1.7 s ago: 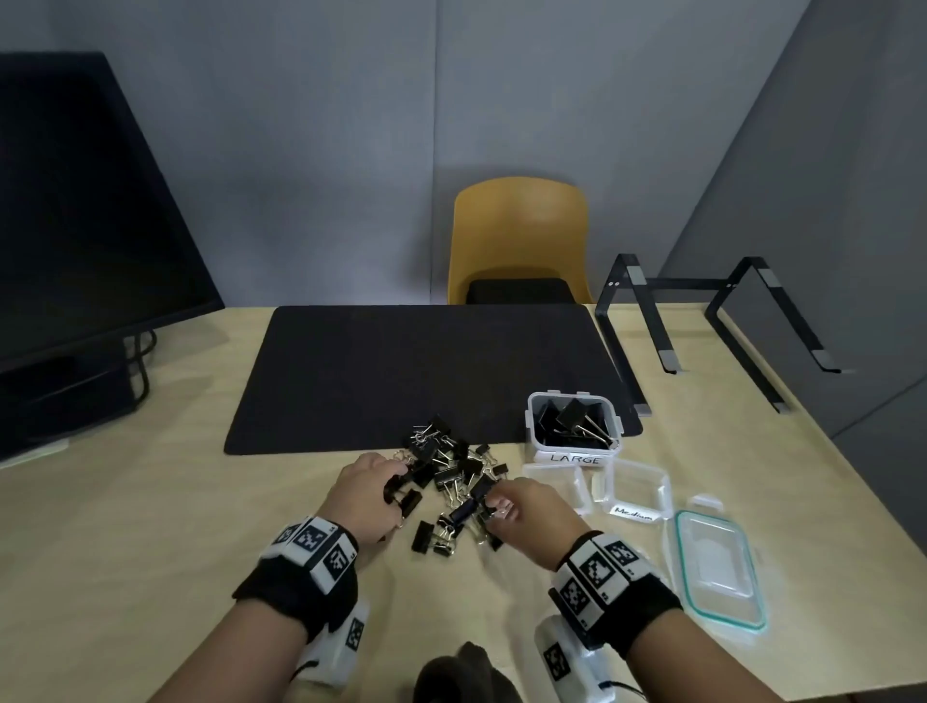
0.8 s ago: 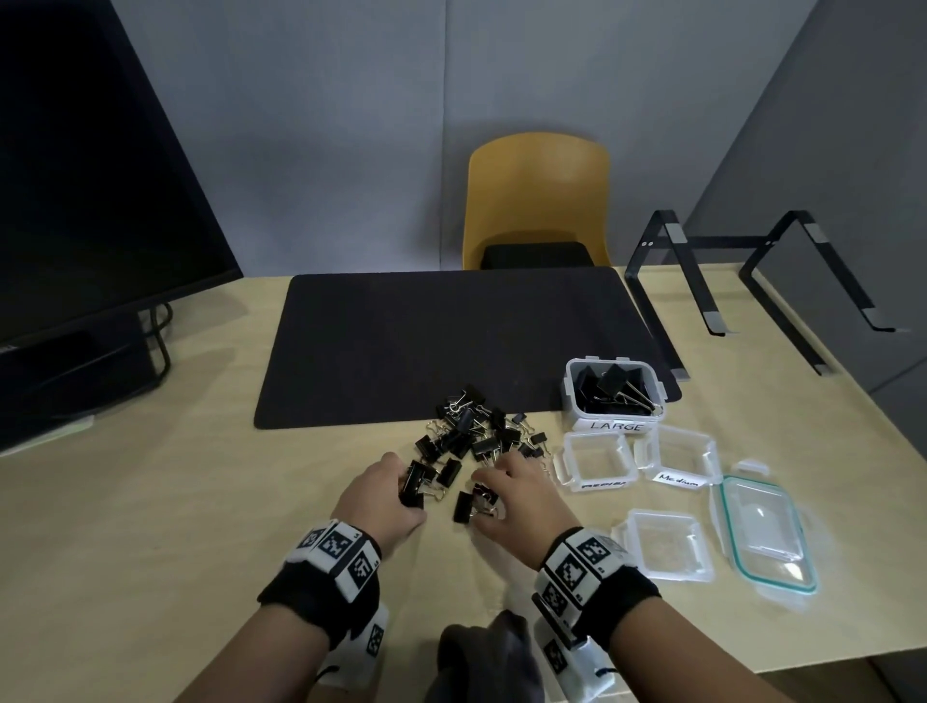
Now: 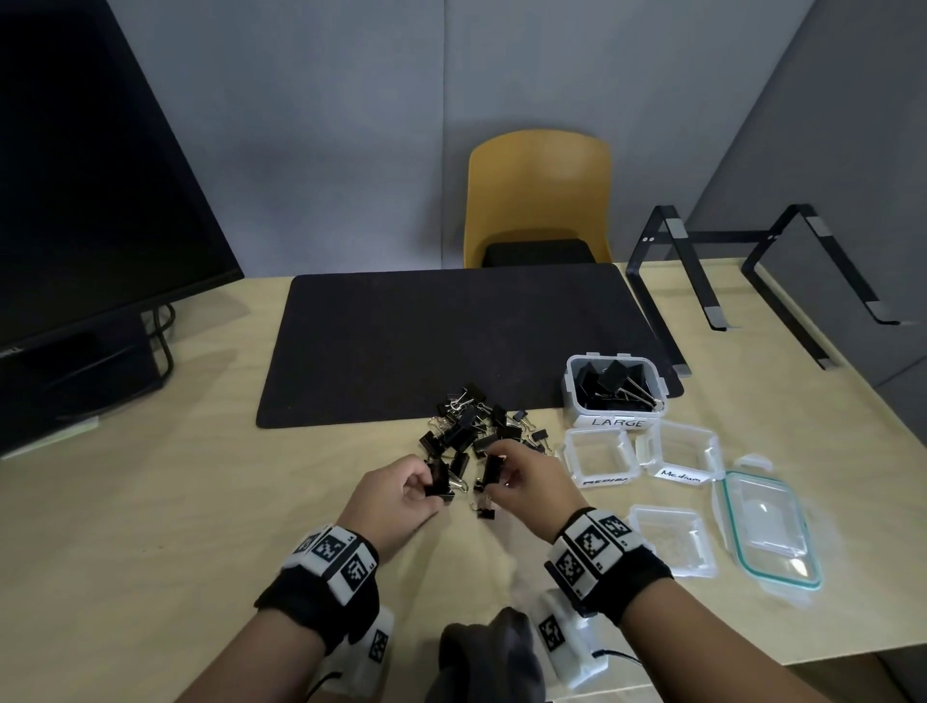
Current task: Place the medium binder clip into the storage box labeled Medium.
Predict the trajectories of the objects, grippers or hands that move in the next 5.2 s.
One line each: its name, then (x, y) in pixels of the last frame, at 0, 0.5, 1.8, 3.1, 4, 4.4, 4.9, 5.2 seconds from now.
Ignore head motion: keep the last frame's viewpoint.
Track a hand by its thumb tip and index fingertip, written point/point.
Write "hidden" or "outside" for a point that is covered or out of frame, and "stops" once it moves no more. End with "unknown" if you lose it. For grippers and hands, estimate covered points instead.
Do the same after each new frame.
medium black binder clip: (439, 478) (474, 471) (600, 449) (576, 463) (573, 464) (581, 462) stops
medium black binder clip: (492, 470) (532, 446) (615, 430) (602, 473) stops
left hand: (441, 501)/(435, 490) (460, 472)/(466, 471) (595, 432)/(597, 434) (582, 438)/(569, 434) (569, 437)/(562, 447) (589, 437)/(583, 445) (575, 455)/(581, 453) (574, 450)/(577, 436)
right hand: (488, 484)/(481, 448) (543, 450)/(532, 437) (628, 412)/(626, 416) (612, 455)/(605, 443) (612, 474)/(597, 452) stops

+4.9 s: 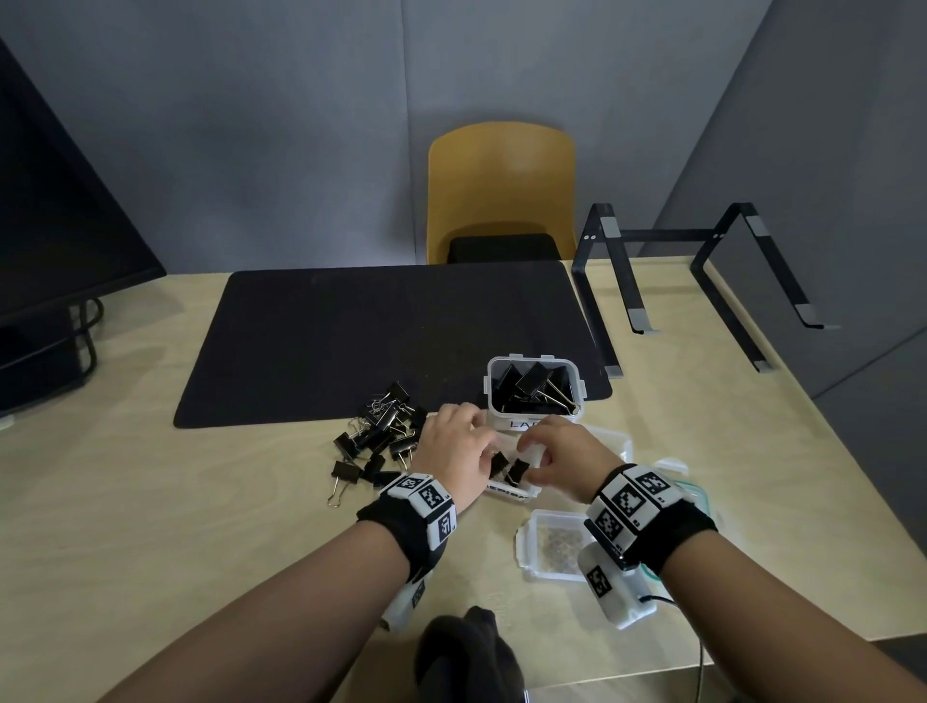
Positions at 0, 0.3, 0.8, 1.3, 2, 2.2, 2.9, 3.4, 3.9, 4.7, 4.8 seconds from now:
medium black binder clip: hidden hidden hidden (392, 449) (398, 452) (402, 454) (506, 456) (516, 465) stops
medium black binder clip: hidden hidden (351, 447) (343, 444) (360, 445) (357, 436) (406, 434) (414, 430) (427, 436) (469, 444) (473, 433)
medium black binder clip: hidden hidden hidden hidden hidden hidden hidden hidden hidden (509, 411) (528, 409)
left hand: (487, 458)/(492, 456) (482, 453)/(490, 439) (362, 449)/(362, 427) (353, 452)/(345, 429) (349, 428)/(350, 424) (343, 423)/(348, 425) (388, 422)/(399, 420) (405, 424)/(415, 422) (433, 414)/(439, 414) (476, 423)/(482, 422) (479, 432)/(481, 425)
right hand: (522, 475)/(517, 451) (521, 472)/(515, 450) (449, 451)/(444, 440) (404, 453)/(397, 436) (414, 457)/(406, 435) (410, 460)/(412, 439) (513, 437)/(513, 443) (527, 457)/(523, 452) (486, 430)/(484, 413) (514, 415)/(503, 402) (532, 417)/(523, 401)

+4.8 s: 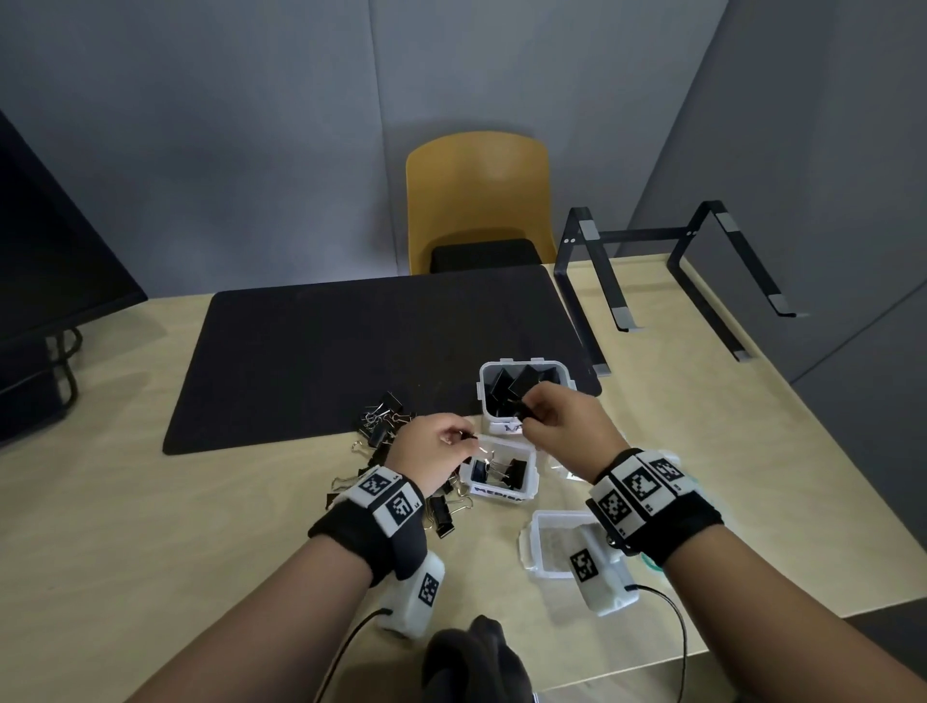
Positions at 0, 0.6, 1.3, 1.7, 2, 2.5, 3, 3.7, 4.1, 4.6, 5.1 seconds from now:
medium black binder clip: (471, 439) (494, 471) (483, 472) hidden hidden hidden hidden hidden hidden hidden hidden
medium black binder clip: (523, 412) (533, 440) (509, 474) hidden hidden hidden hidden hidden hidden hidden hidden
medium black binder clip: hidden hidden hidden (374, 437) (377, 432) (371, 432) (416, 436) (474, 453) (482, 461) (482, 462) (488, 474)
medium black binder clip: hidden hidden hidden hidden (424, 449) (422, 444) (501, 439) (515, 466) stops
left hand: (476, 438)/(478, 431) (489, 460)/(494, 453) (426, 461)/(429, 446) (372, 451)/(371, 428) (374, 442)/(381, 405) (379, 441)/(375, 413) (424, 450)/(416, 418) (479, 464)/(476, 435) (497, 474)/(490, 435) (487, 457)/(485, 444) (479, 456)/(491, 457)
right hand: (527, 419)/(518, 404) (534, 447)/(532, 436) (513, 453)/(504, 442) (443, 447)/(434, 436) (430, 448)/(430, 438) (422, 448)/(425, 438) (498, 433)/(501, 428) (514, 468)/(525, 461) (513, 469)/(533, 469) (518, 469)/(531, 465) (517, 475)/(515, 460)

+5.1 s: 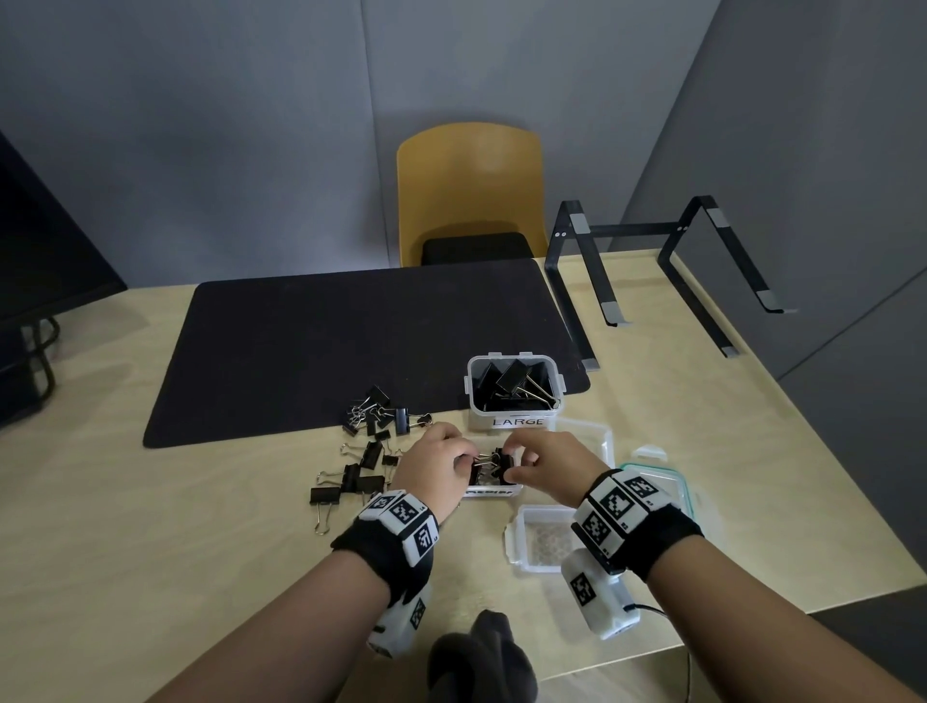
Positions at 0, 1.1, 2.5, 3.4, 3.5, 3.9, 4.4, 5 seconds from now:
medium black binder clip: hidden hidden hidden hidden hidden hidden (370, 420) (381, 401)
left hand: (466, 450)/(478, 451) (469, 458)/(474, 447) (467, 460)/(475, 448) (474, 460)/(478, 446) (476, 462)/(478, 445) (471, 455)/(475, 440) (379, 420)/(381, 407) (371, 406)/(385, 390)
right hand: (504, 470)/(502, 454) (485, 465)/(504, 459) (506, 454)/(506, 455) (512, 459)/(508, 467) (512, 460)/(509, 460) (505, 451)/(502, 447) (424, 428)/(421, 421) (401, 420)/(408, 405)

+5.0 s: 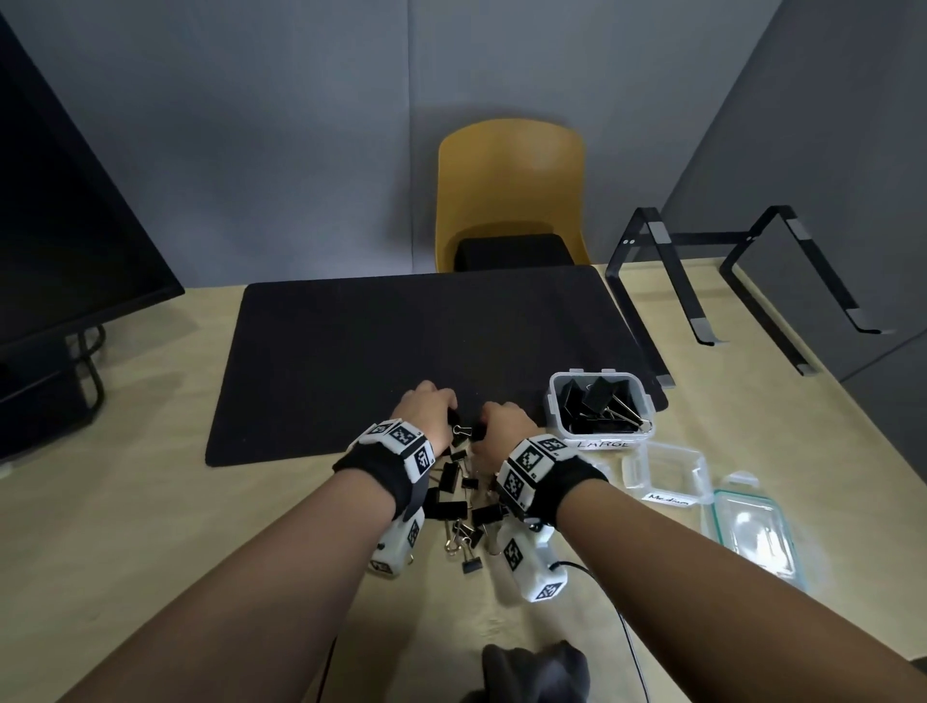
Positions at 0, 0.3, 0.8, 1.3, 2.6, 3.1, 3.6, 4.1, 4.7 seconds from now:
medium black binder clip: (453, 417) (452, 419) (478, 416) (606, 444) (662, 467) (654, 471) (646, 475) stops
medium black binder clip: (478, 431) (474, 437) (554, 457) (688, 447) (672, 482) stops
left hand: (443, 422)/(455, 405) (450, 423)/(450, 410) (487, 412)/(496, 411) (604, 435)/(625, 436) (678, 455)/(680, 450) (659, 470)/(663, 471) (652, 455)/(652, 454) (487, 483)/(504, 475) (449, 514)/(461, 496)
right hand: (478, 439)/(482, 422) (490, 435)/(482, 435) (557, 444)/(552, 443) (706, 453)/(687, 442) (699, 472)/(685, 461) (696, 473)/(685, 461) (690, 466)/(675, 451) (586, 480)/(571, 474) (525, 492)/(507, 477)

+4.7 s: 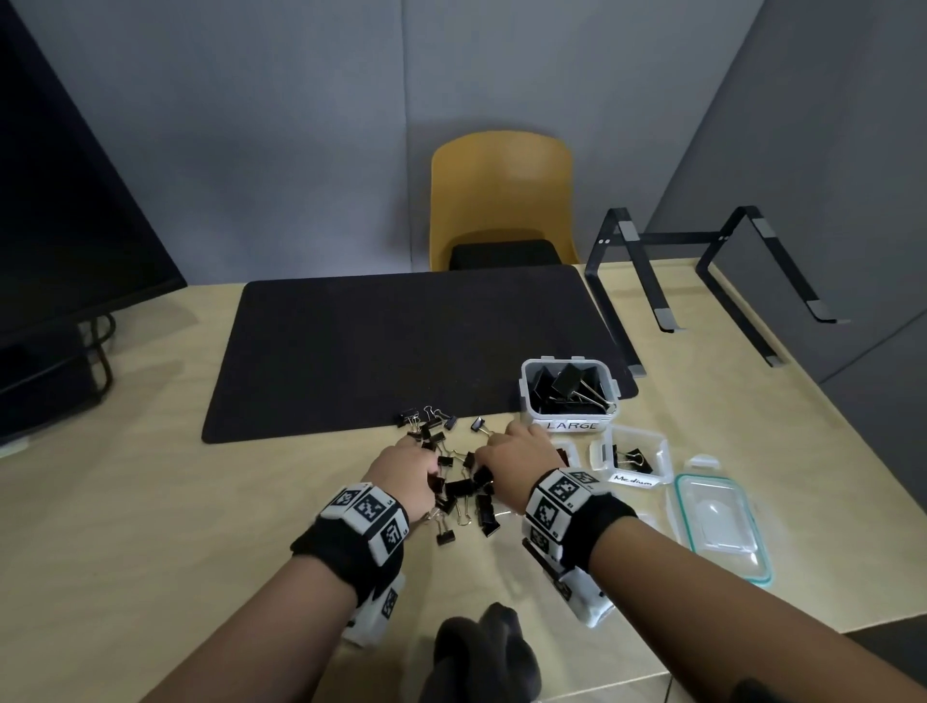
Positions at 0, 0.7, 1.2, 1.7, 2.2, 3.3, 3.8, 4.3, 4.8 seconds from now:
medium black binder clip: (436, 483) (460, 449) (558, 425) (605, 422) (612, 416) (639, 449) (633, 449) stops
medium black binder clip: (481, 477) (506, 446) (622, 424) (643, 456) (640, 456) stops
left hand: (424, 488)/(437, 473) (471, 447)/(472, 449) (559, 431)/(560, 431) (606, 423)/(602, 421) (613, 416)/(615, 407) (629, 446)/(628, 442) (518, 463)/(521, 454) (418, 499)/(428, 474) (433, 488)/(434, 468)
right hand: (495, 467)/(480, 455) (505, 459)/(508, 441) (626, 426)/(616, 414) (648, 449)/(647, 443) (652, 452)/(640, 439) (664, 447)/(649, 437) (608, 459)/(597, 445) (508, 502)/(495, 489) (488, 509)/(477, 502)

